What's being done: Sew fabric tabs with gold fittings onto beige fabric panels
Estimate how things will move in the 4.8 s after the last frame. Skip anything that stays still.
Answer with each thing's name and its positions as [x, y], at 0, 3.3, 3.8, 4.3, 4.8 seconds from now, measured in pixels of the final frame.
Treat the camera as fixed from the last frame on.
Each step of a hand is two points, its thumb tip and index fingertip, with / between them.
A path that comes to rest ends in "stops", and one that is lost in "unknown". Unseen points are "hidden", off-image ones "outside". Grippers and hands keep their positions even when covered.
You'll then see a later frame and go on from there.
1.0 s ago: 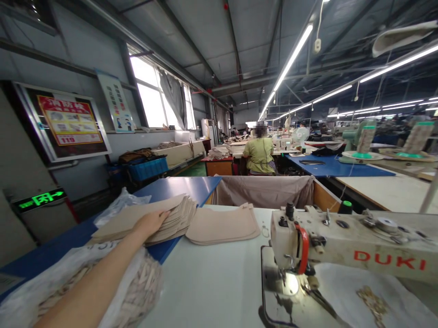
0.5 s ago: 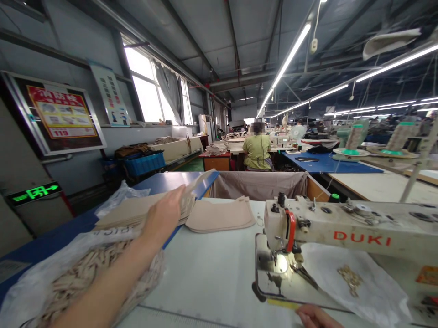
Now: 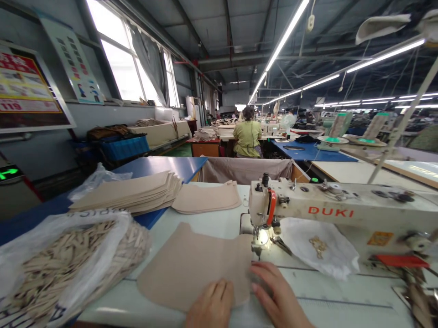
small beige fabric tab: hidden [255, 277] [236, 235] stops
left hand: [223, 304]/[232, 286] [258, 283]/[257, 293] [241, 233]/[238, 235] [239, 238]/[237, 238] [239, 238]/[238, 239]

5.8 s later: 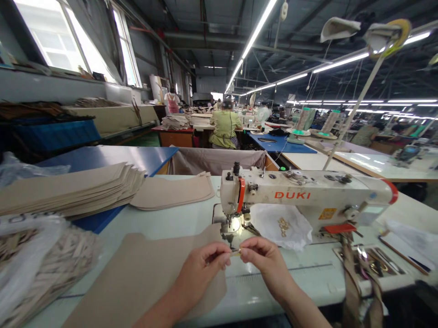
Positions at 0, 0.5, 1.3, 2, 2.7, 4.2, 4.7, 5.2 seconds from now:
small beige fabric tab: [233, 253] [230, 256] [221, 271] [222, 270] [227, 267] [229, 265] [234, 258] [221, 240]
small gold ring fitting: [240, 251] [235, 256] [225, 270] [223, 268] [225, 266] [223, 266] [229, 258] [216, 240]
left hand: [229, 255]/[231, 261] [231, 257]/[229, 263] [231, 270]/[222, 270] [219, 274]/[217, 272] [222, 274]/[222, 258] [209, 242]/[211, 234] [213, 248]/[215, 233] [213, 250]/[216, 235]
right hand: [241, 251]/[241, 250] [237, 257]/[238, 255] [224, 268]/[230, 270] [229, 282]/[228, 278] [233, 270]/[231, 277] [234, 265]/[233, 274] [239, 258]/[237, 264] [226, 242]/[223, 245]

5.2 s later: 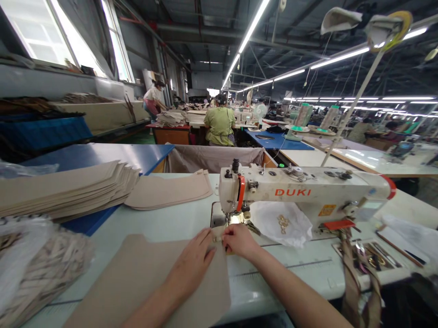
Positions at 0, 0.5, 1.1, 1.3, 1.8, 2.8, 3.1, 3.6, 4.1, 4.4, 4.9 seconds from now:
left hand: [212, 249]/[214, 234] [217, 237]/[220, 244] [218, 236]/[220, 244] [218, 238]/[220, 244] [217, 237]/[220, 244] [218, 237]/[220, 244] [219, 237]/[221, 243] [221, 236]/[222, 243] stops
right hand: [225, 240]/[222, 244] [225, 238]/[223, 244] [227, 234]/[224, 237] [228, 241]/[225, 244] [229, 245]/[225, 244] [222, 266]/[220, 263] [220, 265]/[219, 262] [221, 265]/[219, 262] [221, 264]/[219, 263] [221, 264]/[219, 262] [222, 255]/[220, 251]

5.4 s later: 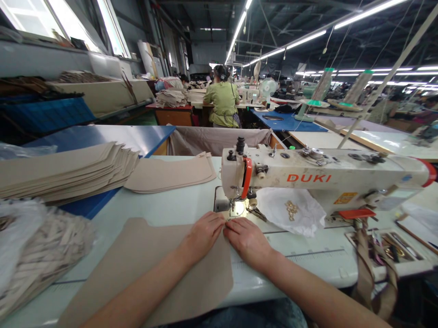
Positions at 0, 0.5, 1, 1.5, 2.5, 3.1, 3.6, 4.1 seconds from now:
beige fabric panel: [157, 265] [156, 266] [173, 248] [176, 242] [176, 242] [175, 242] stops
small beige fabric tab: [225, 222] [226, 223] [232, 212] stops
left hand: [225, 223]/[227, 228] [224, 225]/[227, 228] [232, 214]/[235, 216] [232, 209]/[234, 211] [227, 213]/[234, 210] [224, 218]/[232, 212] [226, 216]/[232, 211] [228, 215]/[232, 210]
right hand: [226, 237]/[224, 234] [225, 239]/[226, 236] [232, 227]/[233, 226] [233, 222]/[232, 218] [231, 226]/[229, 220] [230, 228]/[228, 224] [230, 227]/[228, 223] [229, 225]/[228, 220]

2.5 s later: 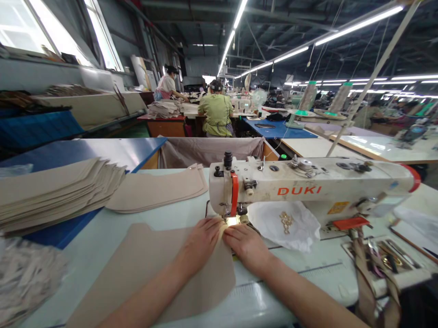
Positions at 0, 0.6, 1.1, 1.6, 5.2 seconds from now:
beige fabric panel: [162, 270] [161, 270] [162, 266] [162, 265] [155, 195]
beige fabric panel: [41, 180] [41, 180] [41, 180] [41, 180] outside
left hand: [219, 231]/[227, 226] [217, 237]/[226, 228] [219, 235]/[225, 227] [221, 232]/[226, 227] [72, 188]/[67, 196]

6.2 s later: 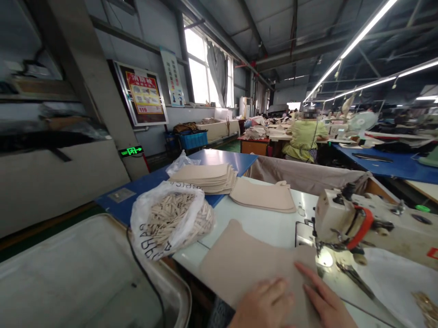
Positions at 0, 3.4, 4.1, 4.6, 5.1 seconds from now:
beige fabric panel: [257, 269] [305, 245] stops
left hand: [297, 327]/[292, 297] [279, 234]/[276, 235] [286, 235]/[283, 235] [287, 236]/[285, 237] [288, 236]/[286, 238]
right hand: [304, 283]/[294, 266] outside/[414, 293] unknown

